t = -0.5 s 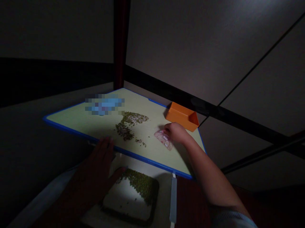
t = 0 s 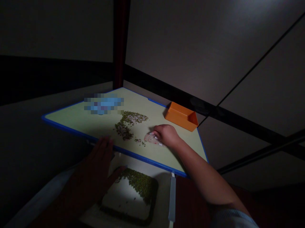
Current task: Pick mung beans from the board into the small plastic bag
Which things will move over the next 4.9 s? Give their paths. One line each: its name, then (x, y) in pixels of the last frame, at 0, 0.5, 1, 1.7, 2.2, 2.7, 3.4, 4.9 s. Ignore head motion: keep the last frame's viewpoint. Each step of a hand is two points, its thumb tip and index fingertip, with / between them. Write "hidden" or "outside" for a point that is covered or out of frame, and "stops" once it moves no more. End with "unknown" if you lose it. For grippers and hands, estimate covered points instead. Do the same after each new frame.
pink plastic protractor: (153, 139) (160, 145) (159, 147) (158, 147) (157, 152) (153, 152) (154, 151) (159, 138)
right hand: (151, 132)/(154, 134) (155, 138)/(160, 140) (155, 139)/(159, 142) (154, 140)/(159, 144) (152, 145)/(158, 148) (149, 144)/(155, 148) (151, 143)/(157, 147) (159, 130)/(160, 132)

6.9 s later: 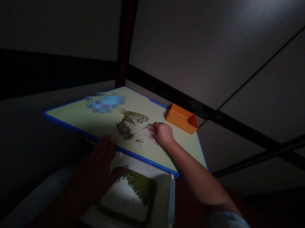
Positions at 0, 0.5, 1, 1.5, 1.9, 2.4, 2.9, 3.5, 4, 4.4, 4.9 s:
pink plastic protractor: (150, 133) (142, 139) (159, 147) (161, 148) (154, 136) (143, 132) (134, 128) (144, 139) (152, 143) (157, 144) (162, 146)
right hand: (150, 127)/(153, 130) (142, 134)/(146, 136) (154, 140)/(160, 143) (158, 142)/(163, 145) (154, 129)/(155, 131) (144, 129)/(146, 130) (131, 124)/(134, 126) (144, 134)/(146, 137) (151, 138)/(151, 141) (156, 139)/(156, 142) (159, 138)/(161, 141)

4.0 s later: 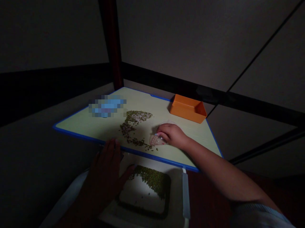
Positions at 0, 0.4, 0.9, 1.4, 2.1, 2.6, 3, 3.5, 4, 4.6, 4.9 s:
pink plastic protractor: (158, 139) (163, 140) (169, 141) (169, 145) (169, 145) (170, 146) (169, 151) (168, 148) (166, 149) (164, 152) (165, 149)
right hand: (156, 134)/(157, 137) (160, 134)/(162, 137) (163, 133)/(166, 136) (165, 138)/(170, 140) (164, 137)/(171, 139) (165, 138)/(171, 140) (163, 143)/(168, 144) (163, 140)/(169, 142) (161, 140)/(165, 143) (158, 143)/(161, 146) (161, 139)/(165, 143)

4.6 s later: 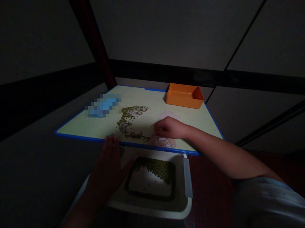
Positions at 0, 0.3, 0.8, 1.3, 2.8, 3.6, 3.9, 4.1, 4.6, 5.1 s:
pink plastic protractor: (162, 141) (163, 138) (166, 135) (167, 136) (165, 132) (165, 123) (161, 132) (157, 139) (156, 136) (163, 130)
right hand: (155, 134)/(159, 136) (157, 130)/(162, 132) (159, 128)/(166, 129) (160, 130)/(167, 130) (160, 123)/(163, 125) (163, 115)/(165, 117) (154, 124)/(157, 127) (150, 131)/(153, 134) (149, 128)/(154, 130) (157, 123)/(161, 126)

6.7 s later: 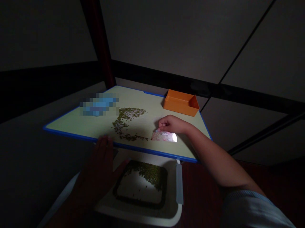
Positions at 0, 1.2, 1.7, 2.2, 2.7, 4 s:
pink plastic protractor: (164, 136) (162, 134) (162, 142) (160, 142) (159, 141) (160, 136)

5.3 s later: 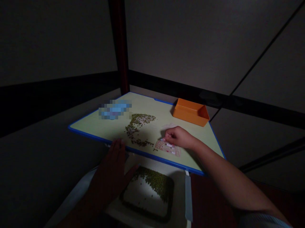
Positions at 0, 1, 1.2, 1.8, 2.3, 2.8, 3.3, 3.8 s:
pink plastic protractor: (168, 147) (166, 149) (166, 150) (164, 153) (165, 150) (167, 144) (168, 141) (163, 147)
right hand: (162, 140)/(168, 143) (160, 142)/(166, 145) (161, 142)/(166, 145) (157, 146)/(163, 148) (160, 142)/(166, 145) (162, 137)/(168, 140) (166, 133)/(170, 136) (158, 139)/(163, 143)

